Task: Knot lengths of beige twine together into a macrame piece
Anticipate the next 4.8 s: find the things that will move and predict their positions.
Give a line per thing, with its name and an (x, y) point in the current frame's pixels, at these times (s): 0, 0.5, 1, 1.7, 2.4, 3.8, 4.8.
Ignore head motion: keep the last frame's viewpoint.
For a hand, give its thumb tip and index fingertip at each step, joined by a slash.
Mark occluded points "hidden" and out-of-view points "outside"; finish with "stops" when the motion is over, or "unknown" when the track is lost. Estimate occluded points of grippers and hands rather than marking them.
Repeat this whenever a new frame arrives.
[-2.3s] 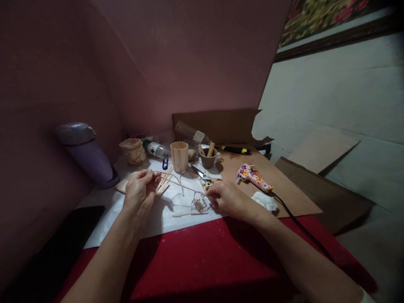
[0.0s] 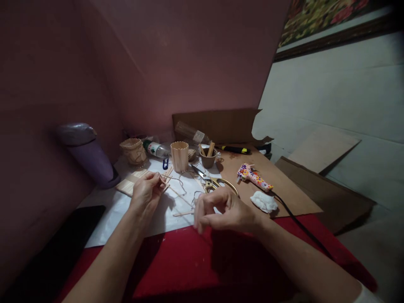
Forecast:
length of beige twine: (182, 197) (186, 192) (185, 195) (189, 188) (194, 193) (194, 196) (191, 193)
left hand: (163, 174)/(158, 176) (176, 179)/(172, 178) (178, 180)/(175, 179) (189, 182)/(182, 184) (197, 186)/(190, 189) (195, 186)/(189, 189) (189, 180)/(187, 184)
right hand: (199, 221)/(217, 224) (198, 203)/(195, 208) (193, 204)/(194, 209) (194, 197)/(192, 200) (196, 197)/(197, 202) (196, 198)/(200, 199) (194, 193)/(194, 188)

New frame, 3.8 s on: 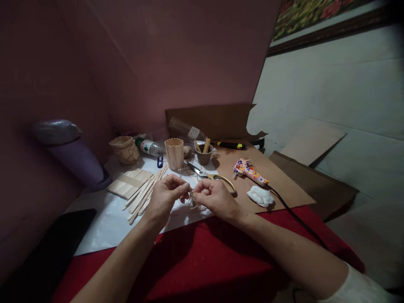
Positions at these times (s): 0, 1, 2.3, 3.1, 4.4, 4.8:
left hand: (192, 184)/(186, 188) (185, 178)/(183, 183) (193, 185)/(189, 187) (188, 183)/(186, 185) (196, 184)/(195, 180) (195, 187)/(192, 191)
right hand: (193, 196)/(197, 198) (190, 192)/(190, 186) (193, 186)/(198, 194) (195, 186)/(200, 195) (193, 189)/(200, 197) (195, 187)/(200, 193)

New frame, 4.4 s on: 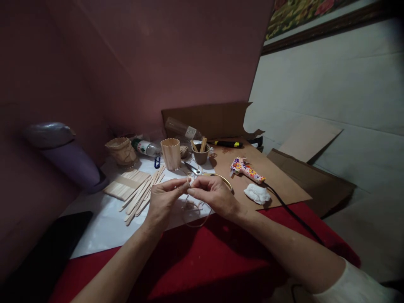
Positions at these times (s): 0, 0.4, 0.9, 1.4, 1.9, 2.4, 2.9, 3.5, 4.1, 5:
left hand: (191, 184)/(190, 180) (190, 187)/(187, 191) (191, 185)/(192, 179) (186, 183)/(187, 184) (186, 185)/(184, 187) (189, 182)/(187, 194) (184, 177)/(186, 185) (190, 183)/(188, 187) (191, 185)/(191, 183) (189, 182)/(188, 187)

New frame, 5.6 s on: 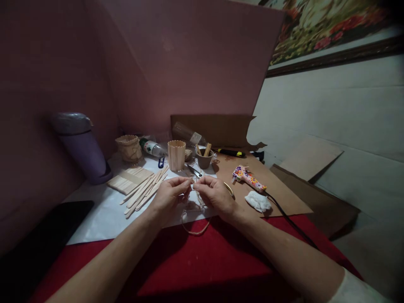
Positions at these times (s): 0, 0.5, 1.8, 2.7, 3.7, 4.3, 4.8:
length of beige twine: (193, 191) (192, 192) (190, 190) (189, 195) (150, 188) (160, 207) (162, 211)
left hand: (195, 181)/(193, 184) (196, 180)/(193, 185) (192, 178)/(188, 183) (180, 176)/(180, 180) (160, 148)/(155, 150) (195, 199)/(199, 202) (169, 167)/(168, 168)
right hand: (193, 184)/(198, 190) (192, 187)/(199, 193) (190, 183)/(192, 189) (211, 184)/(211, 182) (198, 184)/(183, 177) (219, 183)/(213, 174) (214, 178)/(205, 168)

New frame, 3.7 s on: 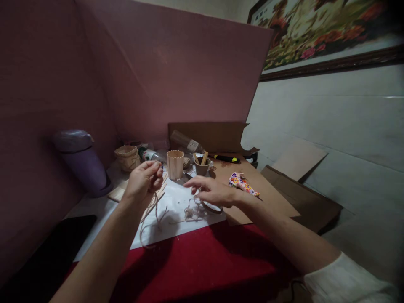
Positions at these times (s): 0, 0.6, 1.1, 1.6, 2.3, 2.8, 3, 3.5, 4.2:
length of beige twine: (155, 204) (163, 218) (166, 223) (163, 219) stops
gold-handled scissors: (199, 187) (204, 183) (199, 182) (187, 185) stops
left hand: (163, 164)/(158, 166) (196, 208)/(200, 211) (171, 180)/(170, 180) (166, 180)/(164, 179) (163, 181)/(161, 180) stops
right hand: (199, 195)/(184, 189) (218, 193)/(212, 183) (213, 188)/(203, 177) (198, 190)/(191, 180) (195, 191)/(190, 181) (198, 191)/(191, 180) (197, 192)/(192, 180) (196, 193)/(191, 181) (199, 189)/(192, 179)

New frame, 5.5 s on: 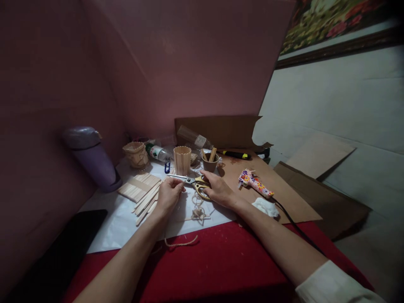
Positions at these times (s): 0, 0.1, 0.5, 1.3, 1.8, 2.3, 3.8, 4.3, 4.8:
length of beige twine: (167, 236) (166, 236) (168, 237) (174, 243) (177, 241) (176, 241) (182, 240) stops
left hand: (186, 183)/(184, 184) (185, 183)/(183, 184) (188, 180)/(184, 182) (187, 186)/(188, 183) (183, 187)/(189, 181) (184, 186)/(186, 182) (188, 189)/(188, 193) (187, 192)/(189, 193) (187, 192)/(189, 193)
right hand: (208, 188)/(199, 171) (208, 188)/(197, 171) (204, 187)/(194, 173) (204, 188)/(193, 174) (205, 188)/(194, 172) (204, 190)/(195, 172) (204, 185)/(202, 176) (194, 180)/(191, 179) (191, 182)/(189, 180)

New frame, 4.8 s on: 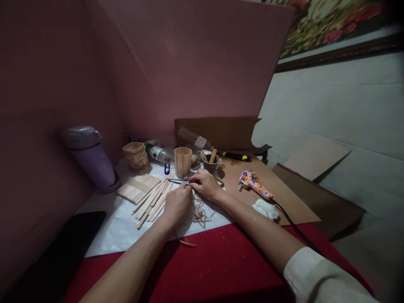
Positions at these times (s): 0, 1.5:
length of beige twine: (184, 242) (190, 196)
right hand: (192, 183)/(189, 181) (192, 191)/(192, 199)

